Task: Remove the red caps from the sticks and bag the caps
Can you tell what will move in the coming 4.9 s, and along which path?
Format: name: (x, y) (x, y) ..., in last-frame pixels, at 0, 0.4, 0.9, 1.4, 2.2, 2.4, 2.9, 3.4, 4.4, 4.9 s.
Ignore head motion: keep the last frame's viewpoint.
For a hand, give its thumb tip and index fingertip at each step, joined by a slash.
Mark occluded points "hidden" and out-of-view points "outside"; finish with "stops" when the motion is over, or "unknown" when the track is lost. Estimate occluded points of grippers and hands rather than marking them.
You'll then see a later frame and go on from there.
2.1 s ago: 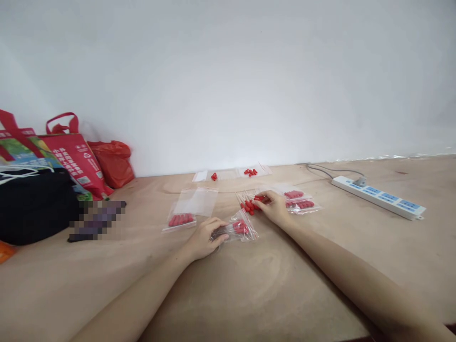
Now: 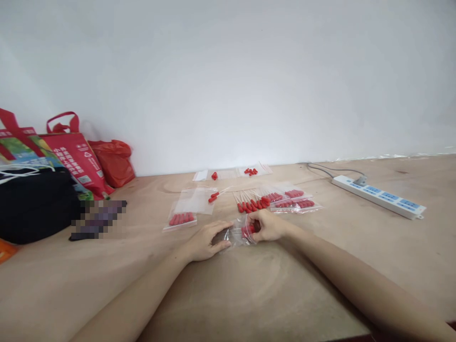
clear zip bag: (237, 233) (238, 232) (241, 231) (233, 236) (203, 201) (197, 202) (202, 200) stops
pair of red-capped sticks: (214, 196) (214, 196) (214, 196) (214, 196) (214, 196) (214, 196) (217, 192) (222, 195) (231, 199) (232, 197)
small bunch of red-capped sticks: (247, 230) (248, 228) (259, 212) (261, 189) (256, 200) (262, 198) stops
left hand: (230, 243)/(235, 225) (229, 242)/(235, 224) (228, 243)/(235, 224) (221, 228)/(221, 228) (189, 204)/(192, 198) (185, 204)/(188, 199) (217, 201)/(218, 193) unknown
right hand: (254, 239)/(251, 233) (253, 239)/(253, 231) (260, 217)/(256, 213) (260, 191)/(259, 188) (252, 197)/(253, 200) (259, 195)/(259, 198) (265, 205)/(258, 199) (265, 209)/(255, 202) stops

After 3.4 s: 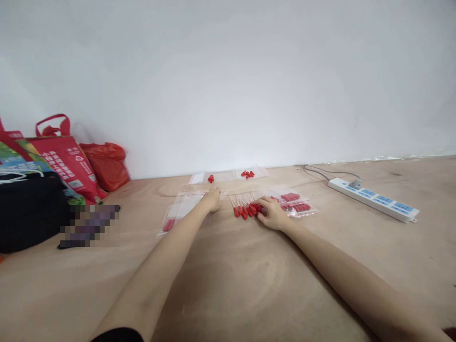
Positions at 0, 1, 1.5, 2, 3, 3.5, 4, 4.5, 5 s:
clear zip bag: (170, 221) (170, 221) (170, 221) (170, 221) (174, 222) (176, 222) (184, 236) (199, 262) (196, 261)
pair of red-capped sticks: (217, 200) (227, 204) (228, 202) (231, 208) stops
small bunch of red-capped sticks: (174, 226) (174, 226) (174, 226) (174, 226) (173, 226) (173, 225) (184, 241) (204, 265) (204, 265)
right hand: (261, 213)/(252, 206) (257, 211)/(252, 208) (260, 211)/(252, 209) (255, 205)/(252, 203) (254, 212)/(252, 211) (254, 213)/(251, 213) (254, 214)/(252, 215) (235, 245)/(228, 234) (229, 271)/(218, 254)

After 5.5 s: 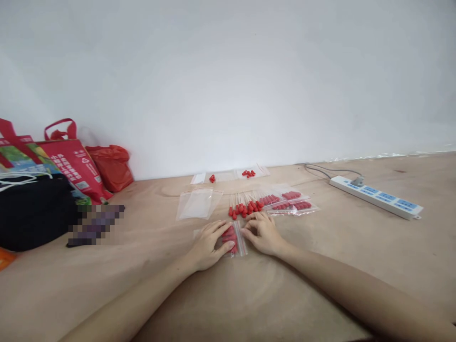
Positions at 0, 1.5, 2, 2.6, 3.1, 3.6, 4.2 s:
left hand: (231, 243)/(231, 224) (232, 234)/(242, 234) (235, 237)/(240, 239) (234, 239)/(232, 247) (223, 235)/(230, 224) (222, 254)/(225, 229) (222, 253)/(225, 230)
right hand: (243, 231)/(246, 236) (244, 235)/(241, 240) (244, 236)/(246, 243) (241, 238)/(242, 247) (248, 247)/(247, 248) (242, 245)/(243, 240) (239, 241)/(230, 230)

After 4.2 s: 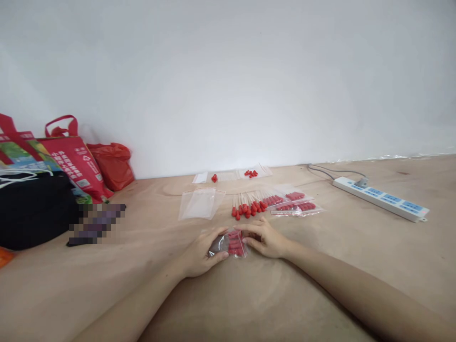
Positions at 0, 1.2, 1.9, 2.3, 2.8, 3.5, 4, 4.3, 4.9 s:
small bunch of red-capped sticks: (236, 246) (237, 241) (243, 240) (249, 236) (254, 227) (234, 197) (231, 207) (231, 208) (235, 208)
left hand: (226, 253)/(229, 230) (225, 248)/(227, 230) (225, 249)/(227, 232) (222, 248)/(225, 231) (220, 248)/(222, 231) (220, 261)/(225, 233) (220, 262)/(225, 234) (219, 262)/(225, 233) (220, 249)/(225, 232)
right hand: (244, 242)/(234, 231) (238, 253)/(244, 235) (244, 254)/(242, 233) (248, 246)/(247, 230) (256, 229)/(257, 222) (236, 200)/(231, 200) (226, 213)/(229, 210) (228, 210)/(231, 204) (243, 236)/(241, 235)

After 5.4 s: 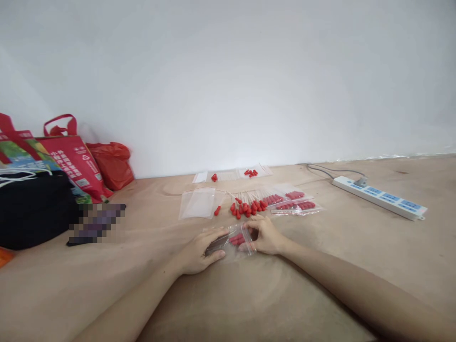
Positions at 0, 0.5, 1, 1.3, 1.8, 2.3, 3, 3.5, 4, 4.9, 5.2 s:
clear zip bag: (233, 244) (234, 245) (232, 245) (226, 246) (199, 211) (198, 205) (196, 208) stops
clear zip bag: (273, 197) (273, 197) (273, 197) (273, 197) (273, 197) (273, 197) (273, 197) (274, 197) (278, 206) (239, 248) (239, 250)
red-capped stick: (237, 239) (247, 238) (267, 216) (269, 190) (244, 198) (240, 206) hidden hidden hidden hidden hidden
small bunch of red-capped sticks: (273, 199) (273, 199) (273, 199) (273, 199) (273, 199) (273, 199) (273, 199) (273, 197) (282, 198) (239, 248) (239, 253)
left hand: (223, 253)/(230, 232) (223, 254)/(230, 234) (221, 250)/(226, 238) (218, 238)/(217, 229) (193, 212)/(187, 209) (213, 204)/(214, 198) (243, 216)/(242, 202) (243, 216)/(243, 196) (226, 205)/(229, 196) (241, 237)/(248, 224) (242, 237)/(250, 238)
right hand: (239, 251)/(243, 236) (249, 248)/(250, 238) (271, 216)/(267, 213) (274, 192)/(271, 188) (244, 201)/(239, 199) (238, 212)/(235, 206) (279, 209)/(273, 202) (278, 199)/(278, 201) (285, 190)/(287, 193) (244, 243)/(245, 225) (243, 247)/(243, 226)

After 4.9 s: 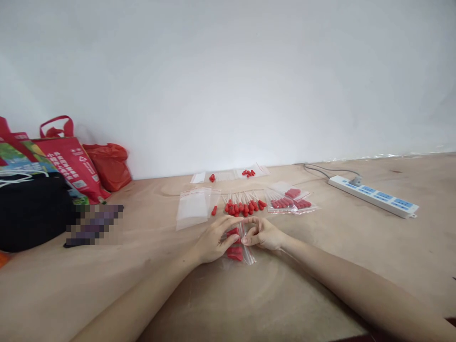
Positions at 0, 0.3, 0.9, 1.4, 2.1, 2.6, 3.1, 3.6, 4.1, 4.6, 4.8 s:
clear zip bag: (234, 247) (234, 249) (234, 249) (231, 248) (226, 247) (224, 252) (226, 244) (228, 243) (228, 240) stops
small bunch of red-capped sticks: (234, 247) (234, 252) (235, 251) (233, 249) (229, 246) (229, 251) (227, 245) (231, 242) (232, 237) (240, 235) (246, 233)
left hand: (237, 236)/(245, 223) (239, 237)/(247, 237) (240, 237)/(244, 241) (234, 232)/(239, 240) (233, 231)/(237, 236) (237, 238)/(234, 245) (229, 240)/(234, 225) (226, 252)/(230, 230) (227, 246)/(233, 231) stops
right hand: (241, 243)/(242, 225) (239, 247)/(241, 225) (240, 243)/(241, 224) (244, 242)/(243, 225) (244, 239)/(241, 243) (242, 246)/(243, 249) (248, 246)/(239, 248) (242, 240)/(234, 240) (237, 254)/(236, 236) (246, 243)/(246, 236) (251, 243)/(250, 232)

